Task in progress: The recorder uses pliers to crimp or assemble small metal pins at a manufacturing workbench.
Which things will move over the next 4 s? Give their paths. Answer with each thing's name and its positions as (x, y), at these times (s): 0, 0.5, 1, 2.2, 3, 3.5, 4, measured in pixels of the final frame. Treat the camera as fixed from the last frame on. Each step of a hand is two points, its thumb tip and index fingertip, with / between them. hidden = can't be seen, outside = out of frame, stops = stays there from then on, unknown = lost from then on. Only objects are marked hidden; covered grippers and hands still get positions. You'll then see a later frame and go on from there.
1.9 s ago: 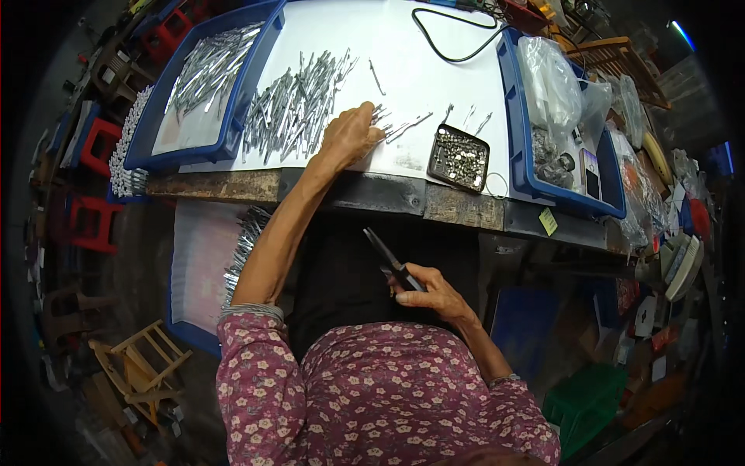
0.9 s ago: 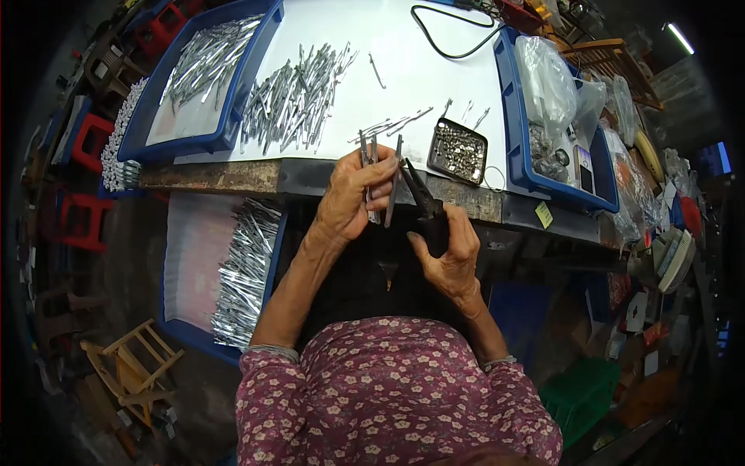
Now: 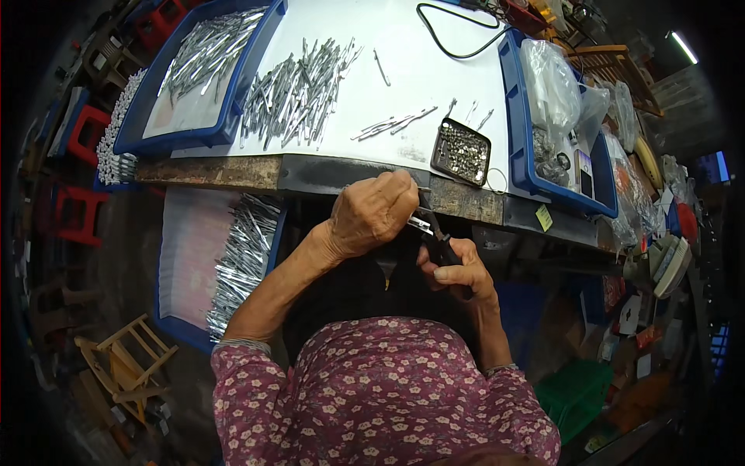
black pliers: (439, 242) (418, 241) (404, 253) (410, 241) (431, 207) (427, 211) (451, 248)
bunch of silver metal pins: (417, 221) (382, 103) (396, 108) (369, 116) (369, 164) (374, 174) (432, 235)
left hand: (398, 196)/(409, 184) (385, 115)/(380, 117) (384, 124)/(379, 117) (359, 119)/(357, 117) (386, 152)/(394, 150) (394, 167)/(400, 161) (424, 211)/(428, 195)
right hand: (435, 273)/(424, 260) (421, 270)/(404, 259) (403, 282)/(397, 275) (413, 274)/(402, 259) (418, 232)/(438, 204) (416, 235)/(433, 212) (452, 273)/(437, 260)

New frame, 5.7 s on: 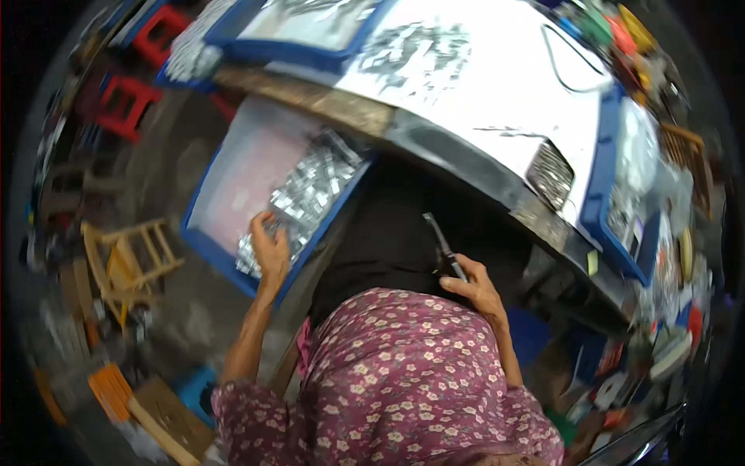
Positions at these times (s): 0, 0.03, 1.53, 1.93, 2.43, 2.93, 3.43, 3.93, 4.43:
black pliers: (447, 254) (445, 254) (445, 261) (453, 264) (548, 224) (557, 200) (560, 220) (529, 228) (520, 235)
bunch of silver metal pins: hidden hidden (506, 128) (518, 118) (527, 170) (527, 189) (528, 173) (513, 199) (522, 195)
left hand: (280, 229)/(267, 214) (279, 229)/(266, 213) (493, 123)/(499, 120) (510, 121)/(516, 118) (524, 169)/(527, 169) (523, 187)/(523, 187) (524, 175)/(523, 171) (519, 169)/(521, 179) (527, 184)/(522, 180)
right hand: (448, 282)/(445, 272) (445, 283)/(443, 272) (437, 292)/(436, 272) (448, 294)/(448, 268) (522, 247)/(538, 226) (537, 220)/(562, 199) (535, 230)/(558, 216) (521, 240)/(547, 225) (501, 264)/(512, 246)

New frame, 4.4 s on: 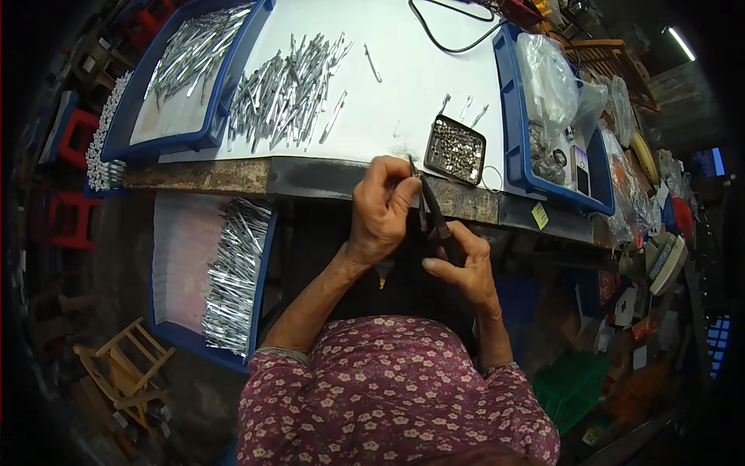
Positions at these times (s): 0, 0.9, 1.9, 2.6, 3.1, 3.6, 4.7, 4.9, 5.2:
black pliers: (439, 228) (422, 235) (440, 206) (436, 224) (444, 210) (411, 264) (434, 206) (425, 212) (423, 217)
bunch of silver metal pins: (417, 192) (345, 91) (396, 181) (408, 163) (413, 116) (373, 35) (358, 153) (351, 167) (361, 179)
thin silver metal pin: (372, 63) (372, 63) (372, 63) (372, 63) (372, 63) hidden (381, 173) (371, 183) (379, 195)
left hand: (417, 179)/(411, 177) (335, 106)/(335, 92) (397, 157)/(408, 158) (408, 166)/(402, 163) (408, 129)/(406, 129) (381, 51)/(363, 44) (376, 141)/(388, 147) (368, 153)/(381, 157) (377, 165)/(387, 169)
right hand: (429, 266)/(435, 241) (423, 265)/(412, 251) (430, 227)/(453, 200) (423, 256)/(428, 237) (442, 248)/(431, 234) (405, 294)/(401, 276) (420, 238)/(443, 207) stops

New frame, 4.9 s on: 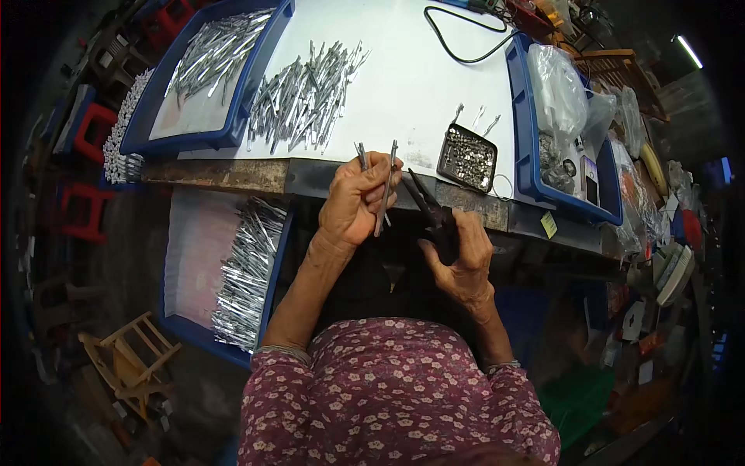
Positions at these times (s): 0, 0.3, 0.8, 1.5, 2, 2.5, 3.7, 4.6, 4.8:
black pliers: (435, 218) (434, 223) (434, 235) (418, 253) (393, 265) (390, 274) (454, 225) (453, 185) (481, 201)
bunch of silver metal pins: (367, 172) (376, 184) (378, 186) (288, 114) (327, 115) (360, 118) (373, 148) (393, 174) (378, 171)
thin silver metal pin: (385, 189) (393, 200) (407, 199) hidden hidden hidden hidden hidden hidden
left hand: (383, 160)/(395, 164) (391, 172)/(401, 176) (406, 185)/(401, 181) (305, 109)/(309, 122) (329, 120)/(316, 115) (361, 129)/(353, 127) (397, 162)/(395, 153) (413, 188)/(415, 183) (402, 181)/(406, 174)
right hand: (428, 241)/(451, 211) (429, 240)/(449, 213) (423, 268)/(429, 246) (418, 283)/(415, 268) (393, 296)/(396, 280) (387, 304)/(391, 285) (436, 253)/(445, 230) (446, 205)/(459, 183) (454, 222)/(475, 200)

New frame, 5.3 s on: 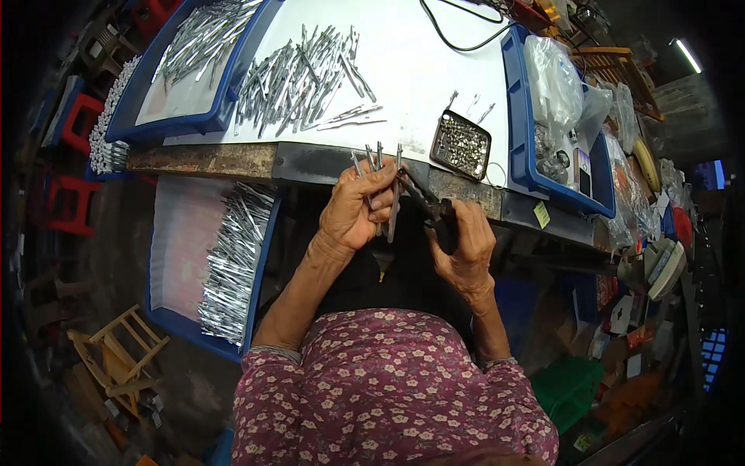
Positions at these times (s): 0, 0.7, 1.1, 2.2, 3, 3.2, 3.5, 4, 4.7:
black pliers: (435, 212) (432, 214) (424, 219) (393, 256) (382, 268) (381, 267) (381, 271) (383, 271) (447, 185)
bunch of silver metal pins: (378, 182) (377, 189) (378, 185) (215, 233) hidden hidden hidden hidden hidden
bunch of silver metal pins: hidden hidden hidden hidden hidden hidden hidden (371, 110) (404, 163)
left hand: (383, 167)/(393, 163) (385, 175)/(394, 170) (394, 178)/(392, 178) (220, 227)/(224, 224) (234, 243)/(210, 232) (229, 243)/(210, 229) (269, 175)/(268, 161) (356, 114)/(359, 110) (396, 166)/(398, 161)
right hand: (435, 227)/(452, 201) (434, 230)/(448, 203) (418, 242)/(430, 217) (396, 284)/(395, 274) (384, 292)/(389, 285) (383, 290)/(390, 285) (380, 294)/(384, 282) (384, 294)/(383, 276) (432, 212)/(450, 184)

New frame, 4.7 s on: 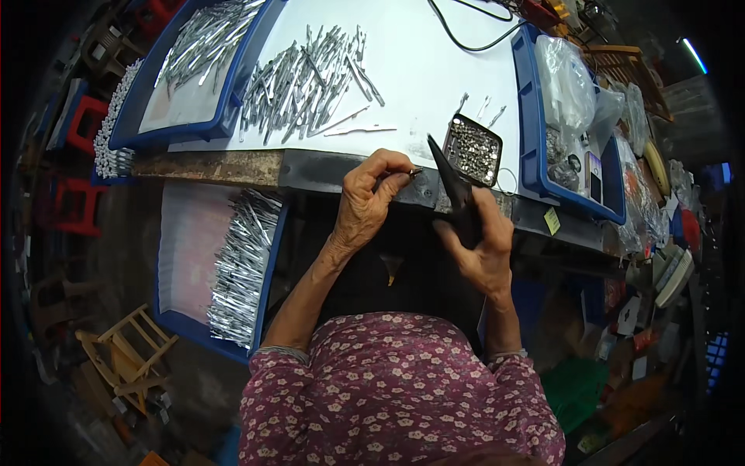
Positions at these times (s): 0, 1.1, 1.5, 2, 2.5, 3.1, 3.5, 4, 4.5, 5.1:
black pliers: (459, 196) (446, 222) (445, 224) (441, 243) (443, 243) (429, 250) (432, 247) (456, 235) (498, 189) (452, 214)
bunch of silver metal pins: (414, 172) (409, 199) (408, 207) (419, 192) (382, 111) (386, 116) (389, 111) (396, 145) (426, 178) (398, 181)
left hand: (407, 175)/(409, 170) (403, 175)/(411, 177) (402, 181)/(410, 183) (413, 194)/(413, 189) (377, 127)/(373, 127) (363, 119)/(366, 120) (374, 115)/(380, 108) (400, 149)/(408, 149) (420, 179)/(423, 176) (399, 163)/(410, 163)
right hand: (443, 223)/(461, 195) (440, 241)/(458, 217) (445, 238)/(462, 215) (432, 285)/(433, 264) (462, 292)/(422, 257) (439, 296)/(411, 256) (435, 295)/(414, 254) (437, 263)/(442, 228) (468, 212)/(488, 179) (452, 235)/(467, 205)

